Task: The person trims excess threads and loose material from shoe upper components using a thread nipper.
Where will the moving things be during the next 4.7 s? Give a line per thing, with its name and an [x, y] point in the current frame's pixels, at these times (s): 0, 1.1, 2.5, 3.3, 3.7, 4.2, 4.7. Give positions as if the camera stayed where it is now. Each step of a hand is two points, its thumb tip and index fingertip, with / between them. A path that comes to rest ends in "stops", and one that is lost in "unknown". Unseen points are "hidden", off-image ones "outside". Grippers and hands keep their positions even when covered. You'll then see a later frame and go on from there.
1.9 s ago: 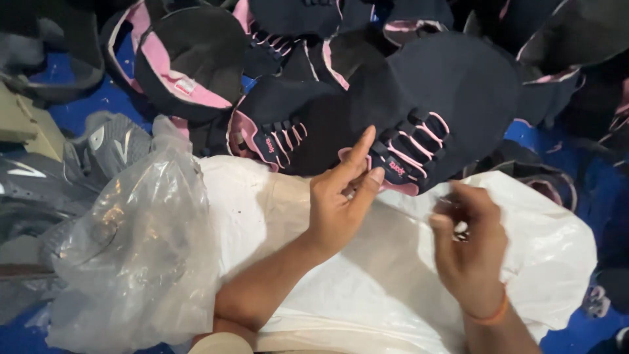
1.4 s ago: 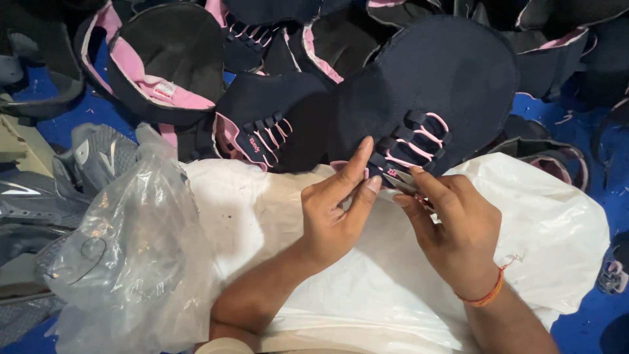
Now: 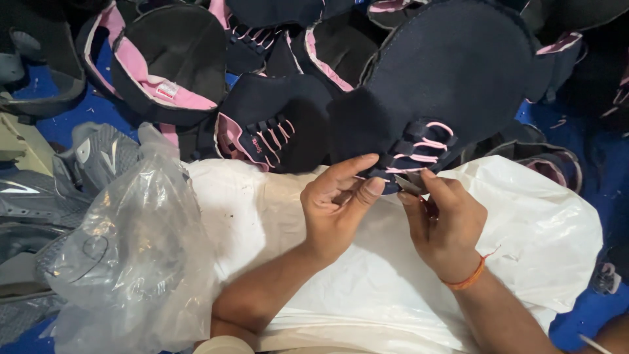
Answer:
navy shoe upper with pink laces: [442, 98] [427, 102] [416, 119] [417, 123] [423, 122] hidden hidden
navy shoe upper with pink laces: [277, 122] [277, 122] [277, 122] [277, 122] [277, 122] [277, 122] [297, 125]
red-handled thread nipper: [415, 192] [416, 190] [413, 189] [412, 188] [518, 153] hidden hidden
left hand: [378, 186]/[373, 159] [369, 177]/[368, 150] [374, 177]/[377, 153] [373, 181]/[378, 158] [364, 175]/[372, 164] [330, 106]/[330, 92] [291, 130]/[251, 74]
right hand: [402, 191]/[425, 171] [398, 206]/[429, 178] [396, 205]/[419, 180] [399, 195]/[421, 177] [480, 149]/[516, 136] outside outside

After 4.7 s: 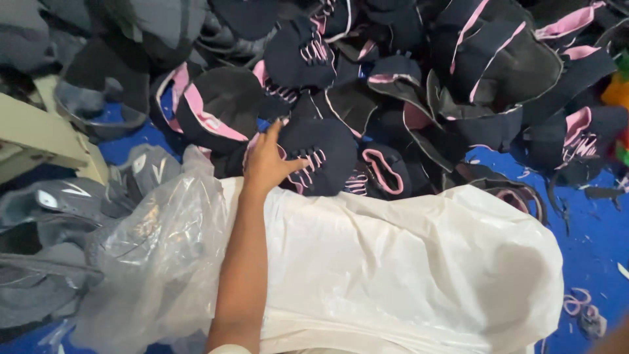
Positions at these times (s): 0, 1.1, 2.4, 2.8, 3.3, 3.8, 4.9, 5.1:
navy shoe upper with pink laces: [314, 155] [397, 149] [402, 128] [406, 125] [387, 126] [389, 109] [398, 114] [398, 116]
red-handled thread nipper: hidden [449, 169] [474, 164] [478, 164] [449, 160] [395, 181] [387, 184] [391, 188]
left hand: [305, 164]/[280, 120] [360, 189]/[355, 153] [361, 166]/[351, 143] [361, 168]/[346, 135] [353, 167]/[336, 139] [357, 171]/[347, 150] [360, 171]/[349, 149] [362, 174]/[348, 152]
right hand: [618, 166]/[618, 162] [430, 178]/[420, 161] [428, 172]/[437, 172] [431, 175]/[440, 150] [415, 171]/[418, 161] [391, 189]/[404, 166] [379, 192]/[393, 170] [380, 196]/[399, 176]

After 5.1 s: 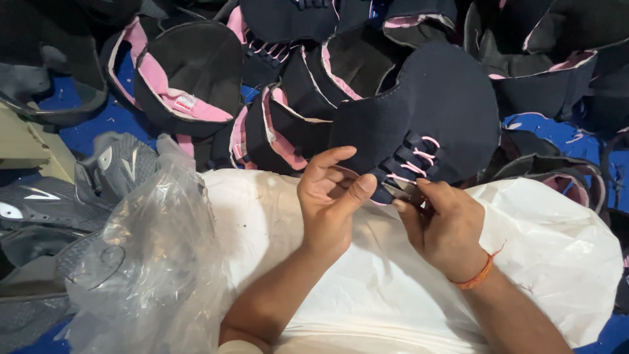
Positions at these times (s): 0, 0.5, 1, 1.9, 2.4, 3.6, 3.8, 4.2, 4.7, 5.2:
navy shoe upper with pink laces: [423, 120] [422, 121] [410, 124] [412, 131] [409, 124] [420, 125] [415, 132] [414, 129] [416, 129] [409, 149]
red-handled thread nipper: [410, 194] [408, 188] [409, 195] [401, 191] [411, 189] [504, 161] [496, 169] [493, 168] [500, 170] [480, 181]
left hand: [372, 181]/[353, 151] [371, 183]/[353, 155] [365, 174]/[361, 156] [372, 180]/[373, 167] [359, 169]/[357, 155] [378, 180]/[372, 134] [393, 192]/[380, 140] [392, 196]/[375, 136] [383, 189]/[373, 138] [370, 169]/[376, 156]
right hand: [395, 201]/[421, 183] [400, 196]/[419, 182] [398, 209]/[419, 185] [399, 205]/[414, 189] [412, 202]/[421, 188] [458, 163]/[465, 155] [445, 172]/[454, 155] [445, 171]/[447, 160] [460, 167]/[460, 153] [439, 195]/[445, 200]

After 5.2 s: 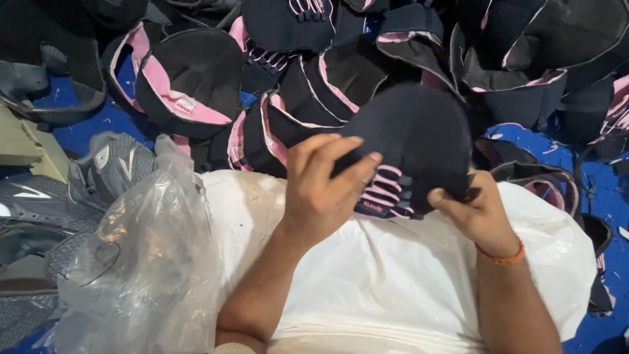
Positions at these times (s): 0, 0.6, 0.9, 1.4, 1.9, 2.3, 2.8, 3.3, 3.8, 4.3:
navy shoe upper with pink laces: [405, 149] [396, 172] [398, 169] [402, 162] [402, 163] [409, 160] [414, 160] [409, 166] [409, 168] [414, 164]
red-handled thread nipper: [470, 182] [446, 197] [454, 196] [463, 187] [466, 191] [473, 180] [491, 174] [483, 179] [488, 171] [498, 174]
left hand: [369, 167]/[376, 155] [373, 172]/[368, 170] [377, 198]/[376, 187] [371, 182]/[373, 176] [382, 188]/[376, 186] [380, 189]/[384, 187] [373, 192]/[380, 187] [359, 204]/[370, 205] [362, 208]/[362, 203] [370, 219]/[376, 212]
right hand: [432, 195]/[437, 200] [415, 208]/[419, 204] [420, 204]/[425, 202] [425, 198]/[432, 205] [427, 200]/[434, 208] [434, 189]/[434, 182] [451, 185]/[444, 151] [445, 191]/[434, 152] [453, 183]/[440, 146] [463, 186]/[451, 153]

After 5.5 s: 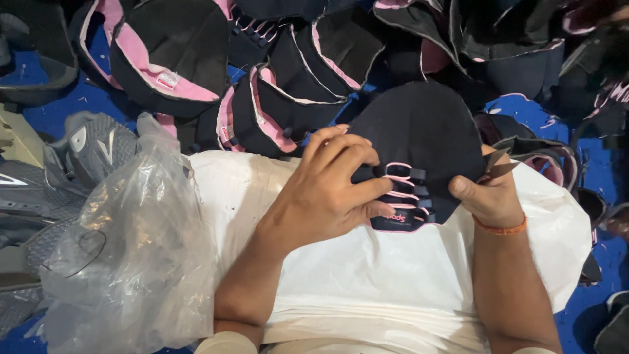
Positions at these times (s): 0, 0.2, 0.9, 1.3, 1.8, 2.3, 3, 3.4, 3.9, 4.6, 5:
navy shoe upper with pink laces: [413, 152] [409, 153] [393, 169] [398, 167] [394, 163] [404, 151] [398, 167] [398, 163] [378, 161] [378, 152] [386, 141]
red-handled thread nipper: [494, 168] [488, 172] [459, 176] [474, 173] [461, 167] [478, 164] [478, 179] [494, 178] [447, 156] [447, 153] [470, 145]
left hand: [392, 217]/[385, 188] [384, 200]/[372, 176] [369, 157]/[364, 158] [378, 196]/[374, 191] [377, 172]/[373, 165] [377, 197]/[370, 189] [382, 190]/[383, 161] [359, 209]/[373, 154] [361, 189]/[369, 156] [355, 198]/[367, 159] [352, 176]/[361, 159]
right hand: [455, 184]/[446, 154] [450, 186]/[441, 163] [427, 197]/[422, 183] [439, 193]/[437, 178] [429, 183]/[415, 162] [446, 176]/[440, 157] [444, 198]/[433, 173] [452, 191]/[441, 148] [425, 155]/[420, 146] [424, 153]/[422, 143] [449, 140]/[436, 142]

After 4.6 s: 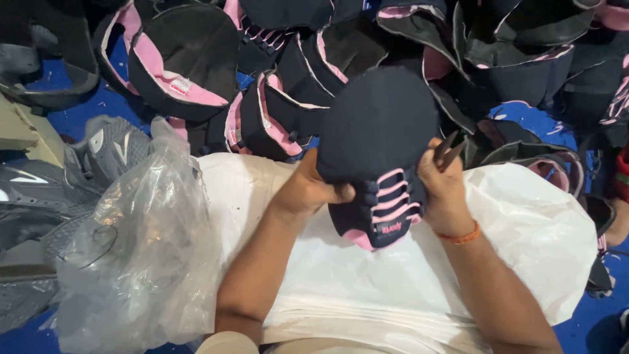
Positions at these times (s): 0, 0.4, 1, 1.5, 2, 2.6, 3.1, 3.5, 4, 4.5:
navy shoe upper with pink laces: [378, 152] [385, 141] [387, 143] [393, 138] [423, 108] [409, 107] [398, 102] [407, 101] [416, 106] [413, 105]
red-handled thread nipper: [446, 153] [468, 144] [472, 145] [488, 144] [502, 157] [488, 158] [396, 180] [409, 176] [479, 166] [466, 172]
left hand: [355, 196]/[366, 158] [351, 175]/[360, 158] [349, 176]/[356, 164] [354, 157]/[357, 135] [394, 168]/[383, 133] [375, 160]/[372, 138] [357, 147]/[361, 122] [365, 158]/[373, 139] [369, 161]/[372, 144] [388, 173]/[374, 144]
right hand: [424, 154]/[422, 145] [446, 140]/[435, 142] [452, 143]/[445, 133] [465, 137]/[451, 124] [482, 141]/[472, 124] [458, 143]/[455, 136] [385, 190]/[405, 171] [394, 182]/[413, 167] [438, 165]/[450, 137] [421, 165]/[428, 142]

